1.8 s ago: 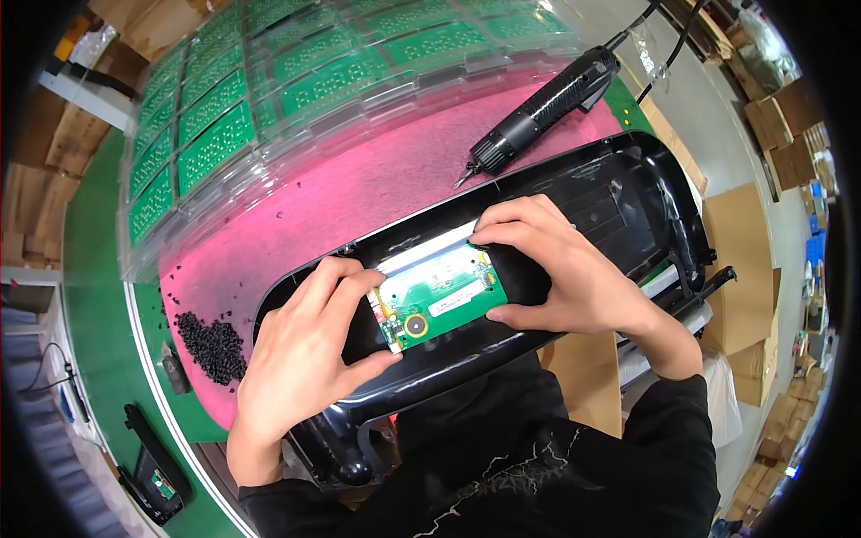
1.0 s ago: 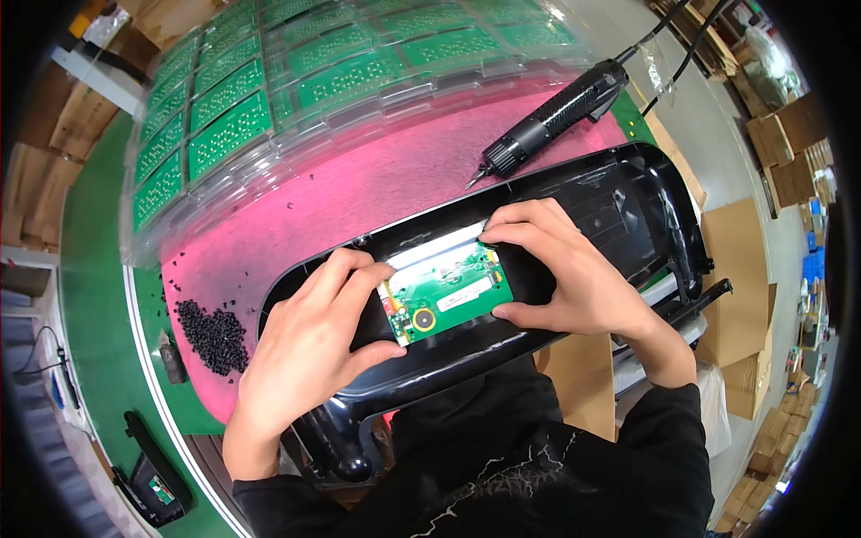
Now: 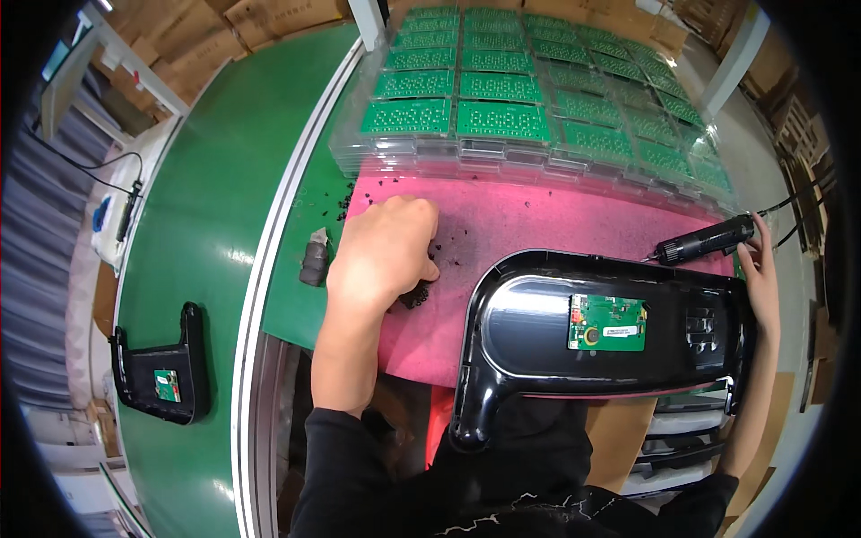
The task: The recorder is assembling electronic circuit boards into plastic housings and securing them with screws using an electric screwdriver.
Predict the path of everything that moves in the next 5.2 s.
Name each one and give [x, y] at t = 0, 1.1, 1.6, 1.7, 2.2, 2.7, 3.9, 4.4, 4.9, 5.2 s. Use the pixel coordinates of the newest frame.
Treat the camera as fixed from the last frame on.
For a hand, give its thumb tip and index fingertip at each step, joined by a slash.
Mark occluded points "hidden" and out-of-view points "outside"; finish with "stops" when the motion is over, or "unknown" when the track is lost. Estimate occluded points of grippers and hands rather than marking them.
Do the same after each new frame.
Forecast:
black electric screwdriver: [704, 241] [724, 306] [730, 362] [730, 363] [734, 362] [733, 364] [746, 308] [747, 284] [723, 380] [716, 378]
pinch of small black screws: hidden [600, 306] [601, 321] [605, 322] [594, 324] hidden hidden hidden [599, 334] [586, 329]
left hand: [417, 269]/[415, 237] [587, 303]/[599, 292] [583, 314]/[587, 311] [594, 327]/[594, 319] [582, 334]/[584, 320] [579, 361]/[592, 339] [558, 335]/[555, 325] [558, 333]/[553, 324] [576, 340]/[585, 325] [572, 331]/[584, 317]
right hand: [745, 244]/[755, 212] [802, 302]/[777, 251] unknown

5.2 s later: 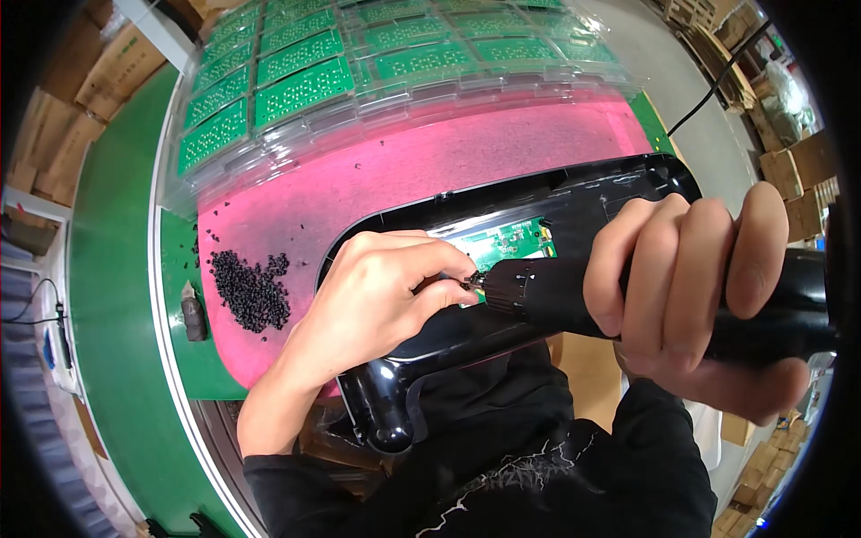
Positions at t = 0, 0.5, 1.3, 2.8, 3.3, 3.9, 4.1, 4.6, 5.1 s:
black electric screwdriver: [666, 296] [659, 282] [622, 154] [642, 250] [662, 298] [696, 305] [677, 309] [667, 318] [704, 264]
pinch of small black screws: [474, 281] [472, 271] hidden hidden [482, 280] [539, 290] [498, 290] [485, 288] hidden
left hand: [458, 289]/[464, 269] [460, 273]/[459, 257] [436, 241]/[427, 234] [441, 244]/[449, 231] [469, 299]/[464, 275] [482, 315]/[495, 264] [472, 303]/[484, 280] [465, 304]/[472, 287] [445, 318]/[467, 238]
right hand: [754, 435]/[751, 288] [732, 453]/[720, 302] [559, 214]/[493, 156] [612, 401]/[524, 249] [771, 442]/[746, 288] [789, 395]/[774, 288] [763, 392]/[749, 292] [749, 427]/[741, 301] [769, 335]/[708, 231]

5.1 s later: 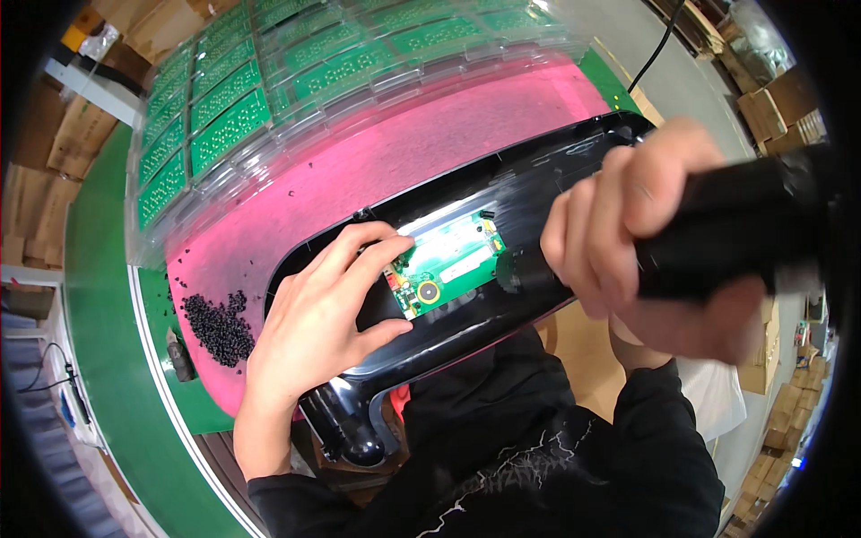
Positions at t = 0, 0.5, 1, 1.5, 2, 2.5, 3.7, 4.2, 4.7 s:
black plastic housing: [464, 276] [464, 276] [448, 273] [485, 246] hidden [78, 372] [134, 468] stops
green circuit board: [448, 265] [448, 265] [448, 265] [459, 284] hidden hidden [137, 476] stops
black electric screwdriver: [673, 239] [654, 204] [634, 153] [513, 100] stops
black plastic housing: hidden hidden hidden hidden [671, 294] [659, 303] [694, 146] [486, 245] [489, 243]
left hand: [399, 329]/[405, 247] [397, 331]/[406, 262] [339, 255]/[327, 212] [349, 263]/[331, 259] [104, 372]/[97, 364] [98, 420]/[98, 413] unknown
right hand: [753, 348]/[654, 211] [680, 248]/[582, 164] [665, 174]/[563, 146] [724, 181]/[731, 141] [672, 291]/[696, 300] [628, 322]/[640, 322] [697, 260]/[711, 268] [523, 269]/[537, 235] [239, 122]/[221, 103]

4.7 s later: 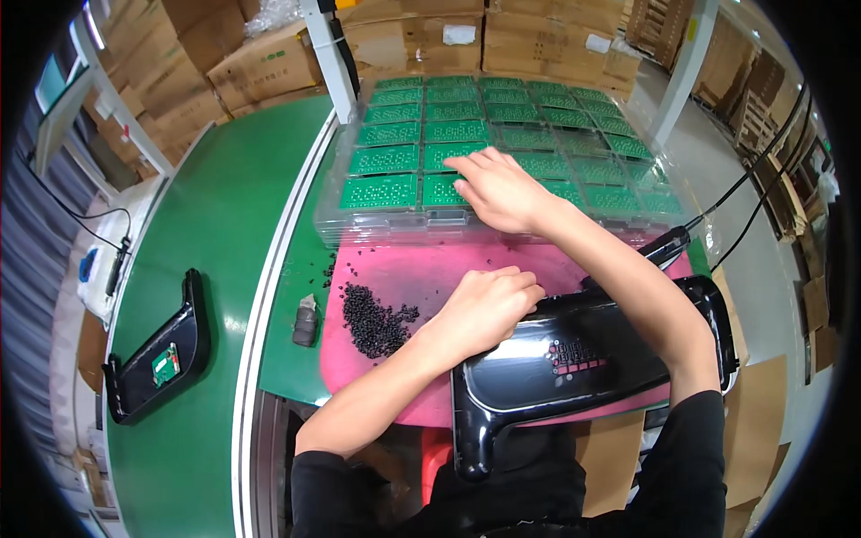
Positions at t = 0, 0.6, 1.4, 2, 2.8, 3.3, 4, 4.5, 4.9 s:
black electric screwdriver: [652, 253] [652, 253] [652, 253] [652, 253] [652, 253] [652, 253] [640, 238] [665, 294] [695, 340]
green circuit board: [451, 190] [579, 257] [587, 404] [575, 349] stops
pinch of small black screws: hidden hidden hidden hidden hidden hidden hidden [555, 331] [573, 352]
left hand: [530, 310]/[533, 293] [560, 363]/[571, 258] [537, 417]/[570, 367] [533, 385]/[543, 330] [535, 382]/[544, 331] [509, 315]/[502, 287] [396, 305]/[402, 295] [535, 330]/[545, 318] [556, 346]/[567, 333]
right hand: [464, 184]/[454, 160] [612, 246]/[586, 227] [628, 394]/[626, 384] [609, 375]/[608, 324] [608, 373]/[607, 322] [652, 328]/[652, 282] [657, 218]/[654, 203] [739, 261]/[690, 218] [779, 364]/[752, 308]

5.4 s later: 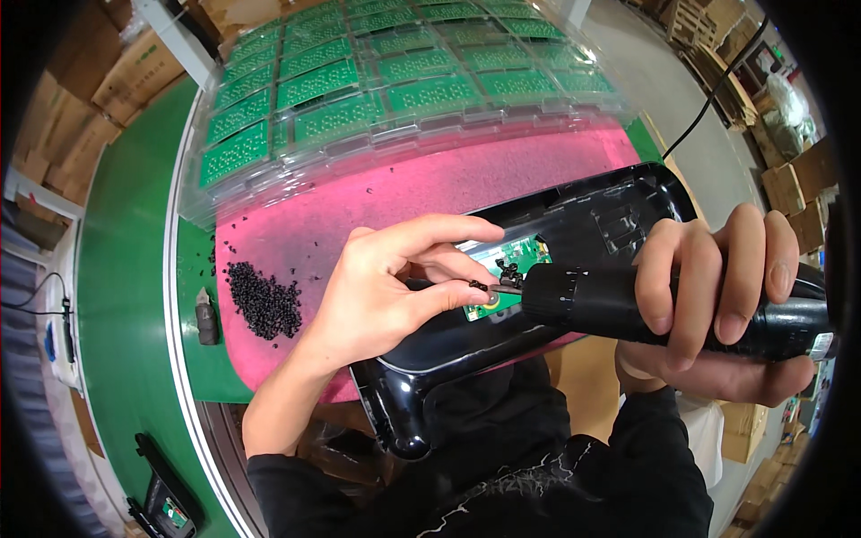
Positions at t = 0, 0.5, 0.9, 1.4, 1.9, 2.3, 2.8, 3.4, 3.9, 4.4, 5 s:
black electric screwdriver: [679, 307] [673, 307] [673, 302] [671, 295] [686, 285] [678, 203] [659, 180] [650, 180] [681, 251] [678, 311] [662, 302]
pinch of small black screws: [503, 276] [497, 281] [498, 278] [493, 276] [538, 255] hidden hidden hidden hidden [506, 308] [497, 302]
left hand: [474, 293]/[490, 236] [482, 295]/[494, 251] [479, 294]/[490, 252] [477, 291]/[484, 251] [473, 282]/[481, 252] [456, 279]/[471, 260] [436, 300]/[469, 283] [428, 296]/[469, 281] [470, 302]/[484, 275] [494, 320]/[499, 289] [483, 300]/[489, 284]
right hand: [776, 412]/[773, 286] [777, 407]/[760, 275] [772, 404]/[750, 272] [760, 404]/[735, 281] [784, 374]/[747, 246] [714, 218]/[634, 164] [668, 179]/[602, 156] [648, 189]/[579, 155] [779, 282]/[695, 212] [789, 369]/[757, 284] [783, 378]/[741, 280]

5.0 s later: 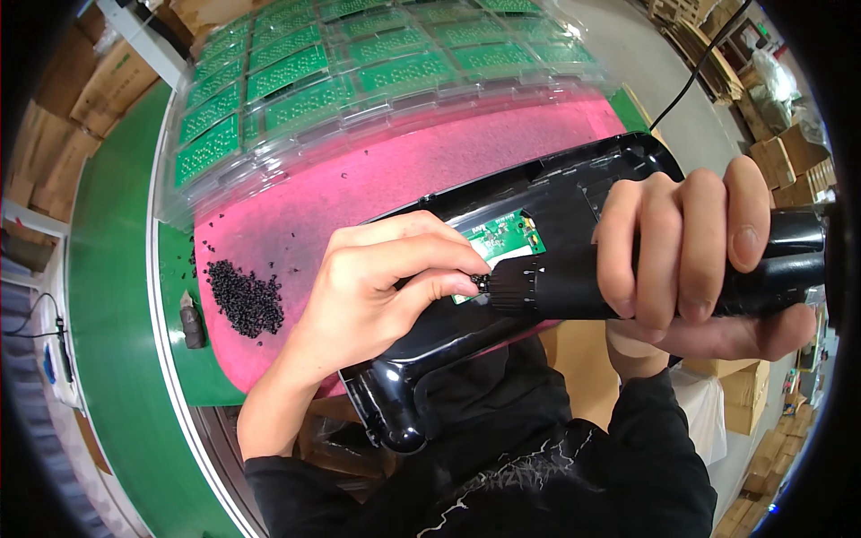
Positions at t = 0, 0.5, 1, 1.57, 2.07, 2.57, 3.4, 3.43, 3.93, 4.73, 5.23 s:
black electric screwdriver: [662, 272] [597, 194] [551, 142] [632, 228] [599, 238] [565, 254] [684, 259] [687, 250] [683, 189] [629, 139] [670, 141]
black plastic housing: [500, 269] [500, 269] [500, 269] [500, 269] [500, 269] [500, 269] [500, 269] [500, 269] [503, 266] [497, 262] [520, 202]
green circuit board: [495, 246] [495, 246] [495, 246] [495, 246] [495, 246] [495, 246] [495, 246] [495, 246] [495, 246] [494, 262] [472, 261]
pinch of small black screws: [482, 282] hidden hidden [468, 258] hidden hidden hidden hidden hidden hidden hidden
left hand: [467, 281]/[472, 264] [405, 207]/[407, 213] [433, 248]/[424, 242] [462, 273]/[454, 247] [445, 257]/[446, 240] [441, 245]/[427, 244] [465, 334]/[471, 233] [462, 347]/[471, 213] [390, 222]/[367, 200] [399, 233]/[385, 213] [381, 233]/[357, 222]
right hand: [798, 352]/[748, 244] [652, 233]/[522, 160] [534, 182]/[455, 152] [798, 273]/[685, 165] [683, 291]/[549, 210] [580, 358]/[485, 238] [785, 357]/[715, 225] [783, 351]/[713, 218] [715, 218]/[614, 166] [633, 87]/[606, 94] [709, 233]/[730, 229]

